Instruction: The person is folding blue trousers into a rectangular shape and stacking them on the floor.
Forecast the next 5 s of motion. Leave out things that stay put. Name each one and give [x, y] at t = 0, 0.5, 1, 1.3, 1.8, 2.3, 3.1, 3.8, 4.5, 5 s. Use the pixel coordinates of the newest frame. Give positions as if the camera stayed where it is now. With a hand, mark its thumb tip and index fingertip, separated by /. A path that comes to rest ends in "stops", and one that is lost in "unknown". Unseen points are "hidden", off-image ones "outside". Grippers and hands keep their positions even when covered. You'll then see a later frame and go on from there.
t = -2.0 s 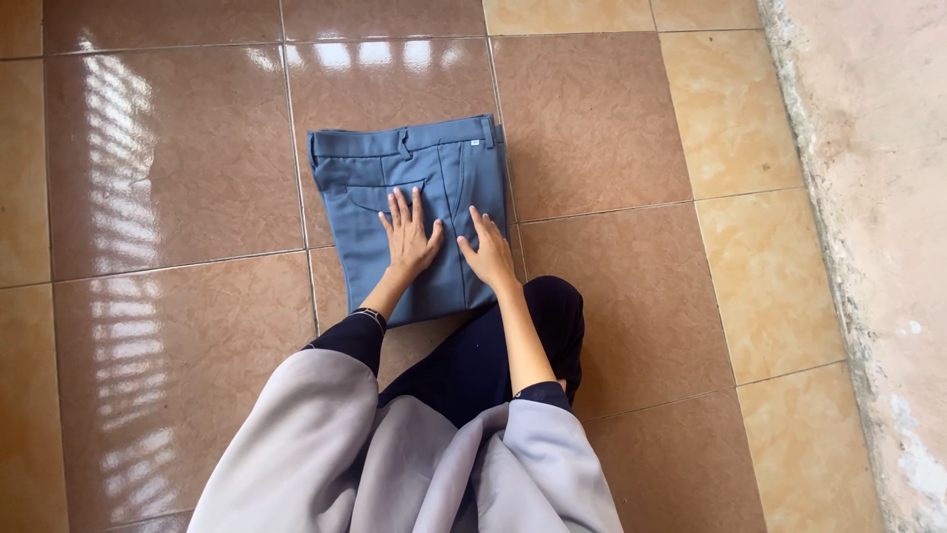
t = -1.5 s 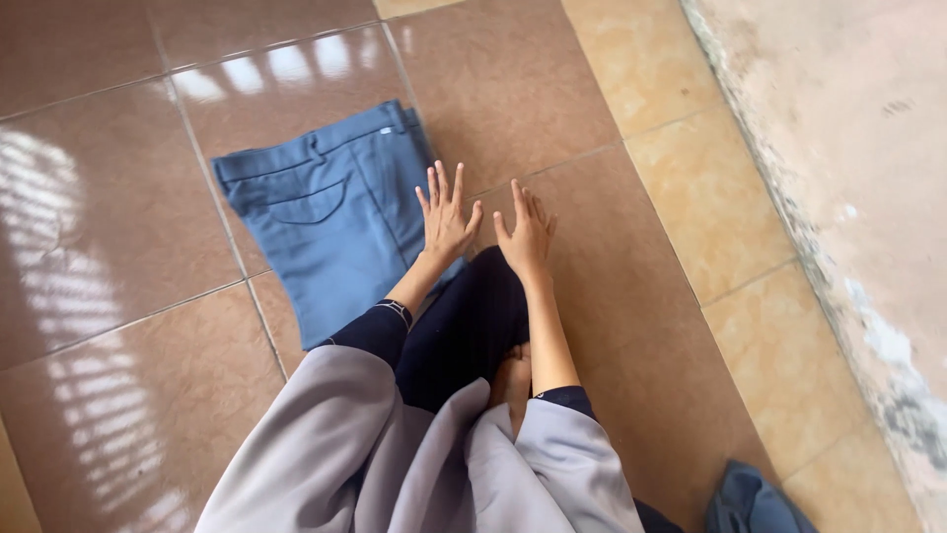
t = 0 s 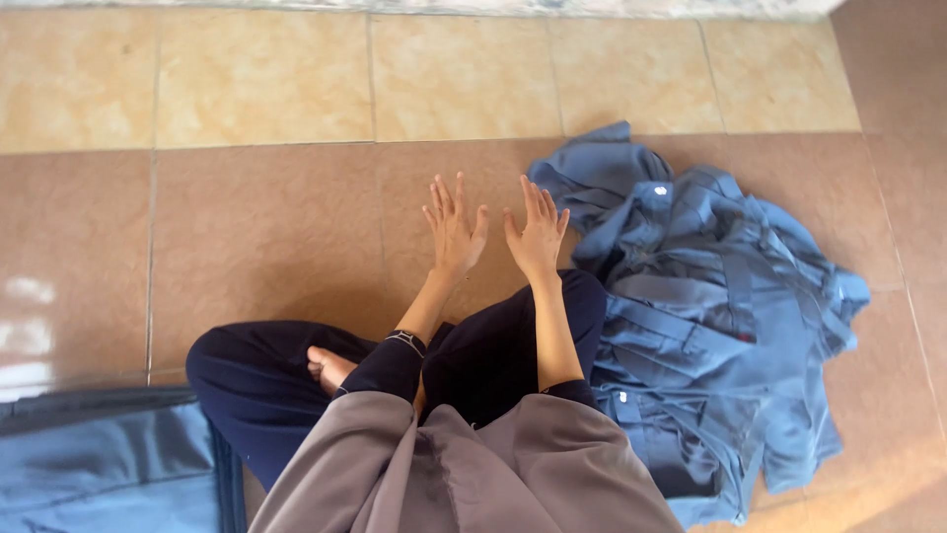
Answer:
blue trousers: [695, 326] [695, 326] [695, 326] [699, 260] [682, 241] [676, 248] [643, 264] [553, 198] [317, 205] [320, 225]
left hand: [484, 208]/[460, 175] [587, 247]/[580, 206] [619, 293]/[605, 257] [619, 278]/[592, 231] [577, 219]/[599, 220] [560, 226]/[578, 233] [550, 267]/[559, 245] [491, 217]/[464, 174] [302, 228]/[262, 203] [354, 259]/[299, 246]
right hand: [506, 214]/[522, 177] [597, 245]/[625, 225] [606, 299]/[658, 282] [603, 275]/[615, 268] [632, 289]/[640, 270] [609, 276]/[619, 253] [633, 293]/[687, 260] [559, 234]/[598, 207] [405, 194]/[426, 167] [408, 261]/[421, 235]

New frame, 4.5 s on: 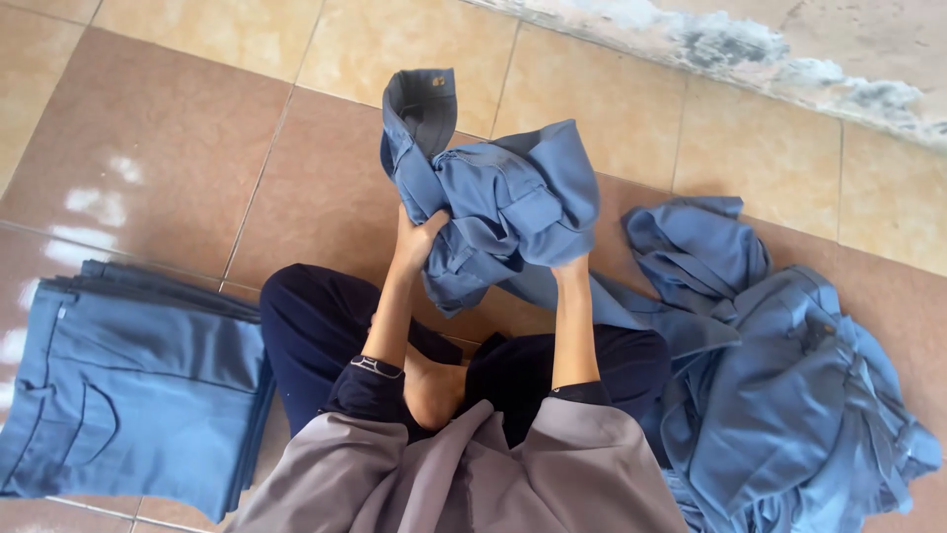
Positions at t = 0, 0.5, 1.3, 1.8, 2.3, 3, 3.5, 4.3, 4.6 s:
blue trousers: [496, 207] [464, 218] [486, 245] [479, 244] [476, 247] [477, 250] [474, 252] [470, 251] [453, 237]
left hand: [450, 215]/[425, 178] [462, 255]/[417, 222] [480, 316]/[488, 309] [417, 244]/[415, 248] [413, 216]/[372, 190] [388, 241]/[380, 243] [402, 254]/[375, 207] [346, 193]/[335, 188] [339, 129]/[349, 126]
right hand: [543, 221]/[570, 205] [504, 278]/[524, 260] [513, 264]/[501, 261] [483, 280]/[497, 270] [488, 267]/[516, 262] [576, 281]/[577, 274] [511, 280]/[528, 267] [564, 267]/[553, 246] [572, 253]/[564, 221]

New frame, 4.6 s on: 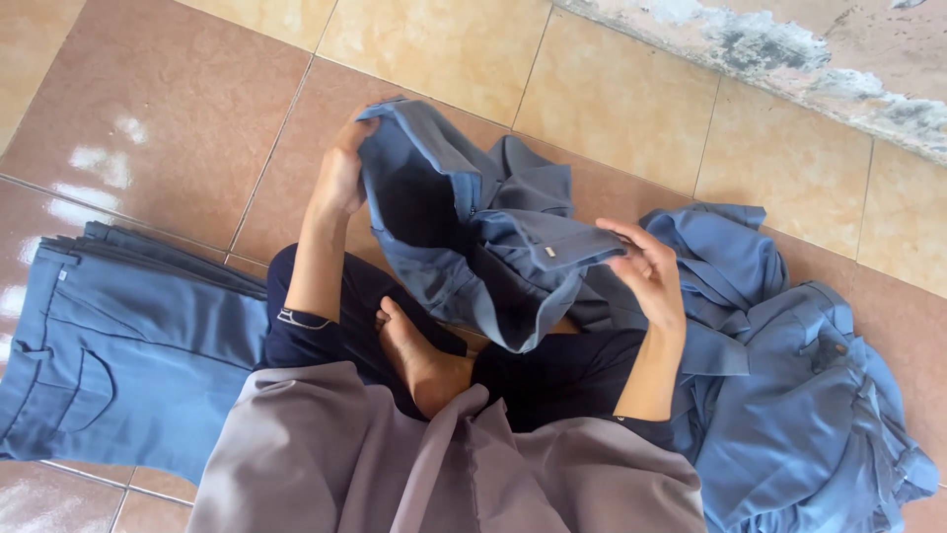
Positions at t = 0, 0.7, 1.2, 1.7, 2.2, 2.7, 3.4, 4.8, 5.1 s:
blue trousers: [488, 230] [492, 248] [521, 244] [517, 237] [516, 228] [493, 220] [493, 220] [543, 148] [509, 195]
left hand: [377, 106]/[385, 104] [486, 208]/[519, 190] [440, 219]/[466, 184] [377, 196]/[387, 185] [509, 244]/[535, 152] [461, 210]/[454, 175] [440, 210]/[427, 199] [373, 138]/[343, 153] [367, 185]/[351, 164]
right hand: [606, 256]/[600, 223] [535, 215]/[538, 206] [586, 190]/[599, 190] [655, 192]/[645, 200] [507, 206]/[534, 198] [520, 253]/[534, 195] [579, 230]/[574, 199] [711, 173]/[743, 182] [564, 257]/[567, 246]

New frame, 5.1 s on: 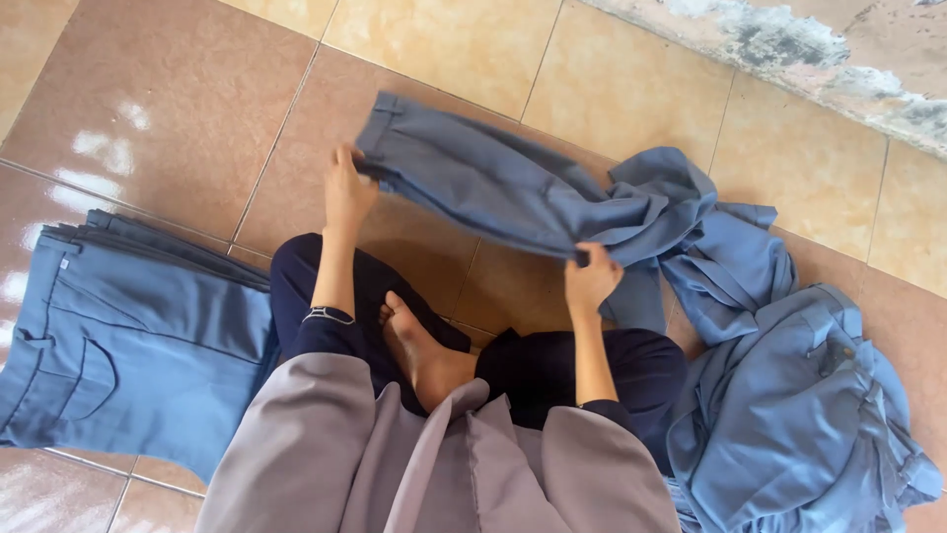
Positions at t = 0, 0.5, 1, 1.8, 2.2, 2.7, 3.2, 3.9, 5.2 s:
blue trousers: [518, 192] [515, 201] [514, 197] [463, 180] [461, 187] [462, 191] [469, 162] [426, 173] [455, 186]
left hand: [374, 180]/[359, 158] [486, 278]/[488, 260] [448, 249]/[446, 245] [400, 165]/[399, 163] [385, 158]/[385, 161] [388, 160]/[387, 162] [374, 140]/[373, 138] [359, 86]/[359, 75] [317, 91]/[317, 84]
right hand: [572, 257]/[576, 246] [551, 271]/[560, 260] [563, 250]/[570, 245] [586, 246]/[601, 212] [538, 281]/[542, 274] [534, 277]/[542, 257] [711, 214]/[718, 201] [558, 292]/[564, 292] [573, 302]/[574, 287]

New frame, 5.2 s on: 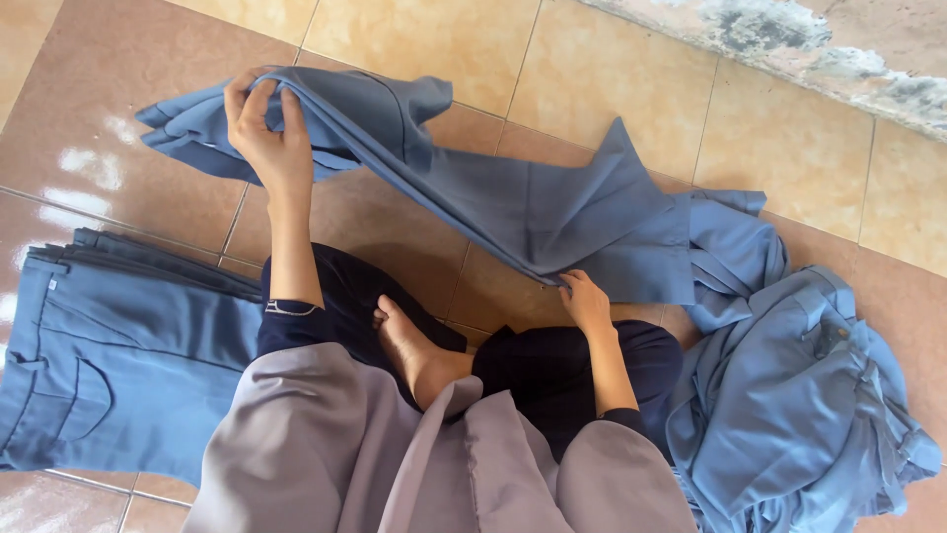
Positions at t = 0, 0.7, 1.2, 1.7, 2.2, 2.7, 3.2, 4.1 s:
blue trousers: [436, 181] [431, 182] [431, 181] [423, 178] [441, 180] [479, 180] [466, 122] [431, 169]
left hand: [286, 90]/[286, 83] [294, 100]/[289, 89] [295, 106]/[290, 96] [271, 99]/[247, 108] [266, 100]/[261, 99] [348, 132]/[327, 120] [302, 158]/[282, 139] [415, 227]/[403, 193]
right hand: [564, 291]/[564, 276] [546, 275]/[551, 254] [534, 301]/[537, 285] [557, 279]/[557, 254] [746, 242]/[753, 224] [788, 230]/[794, 228] [688, 262]/[689, 248] [576, 287]/[601, 259]

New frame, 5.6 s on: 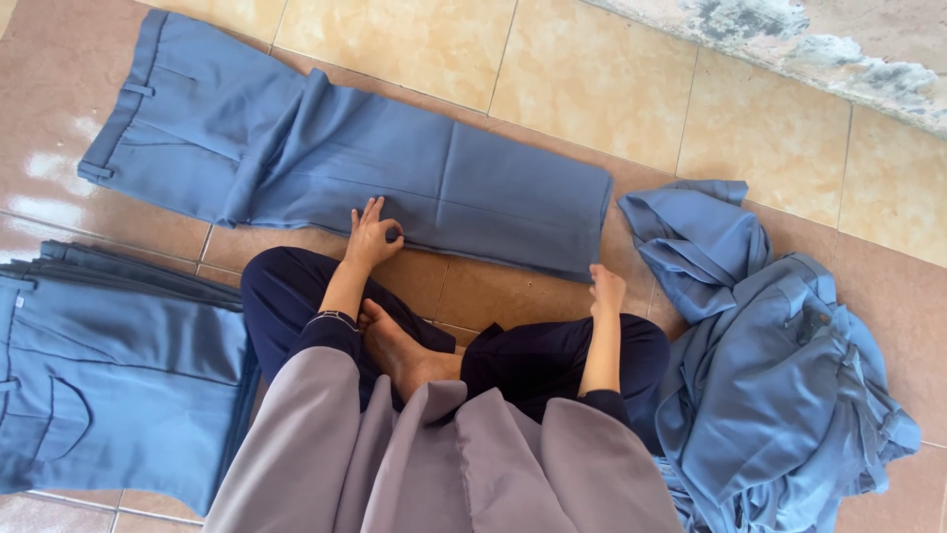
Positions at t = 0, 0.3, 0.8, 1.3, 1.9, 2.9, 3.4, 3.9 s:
blue trousers: [355, 160] [354, 160] [353, 161] [355, 159] [410, 173] [380, 160] [377, 161] [369, 156]
left hand: [401, 240]/[398, 233] [402, 241]/[400, 236] [401, 236]/[396, 221] [382, 228]/[357, 198] [397, 228]/[380, 207] [398, 232]/[387, 210] [485, 236]/[479, 243] [444, 224]/[438, 221]
right hand: [590, 266]/[594, 266] [587, 270]/[586, 278] [577, 269]/[581, 270] [593, 255]/[587, 251] [730, 253]/[730, 241] [506, 264]/[533, 247] [511, 252]/[514, 245] [518, 254]/[536, 243]

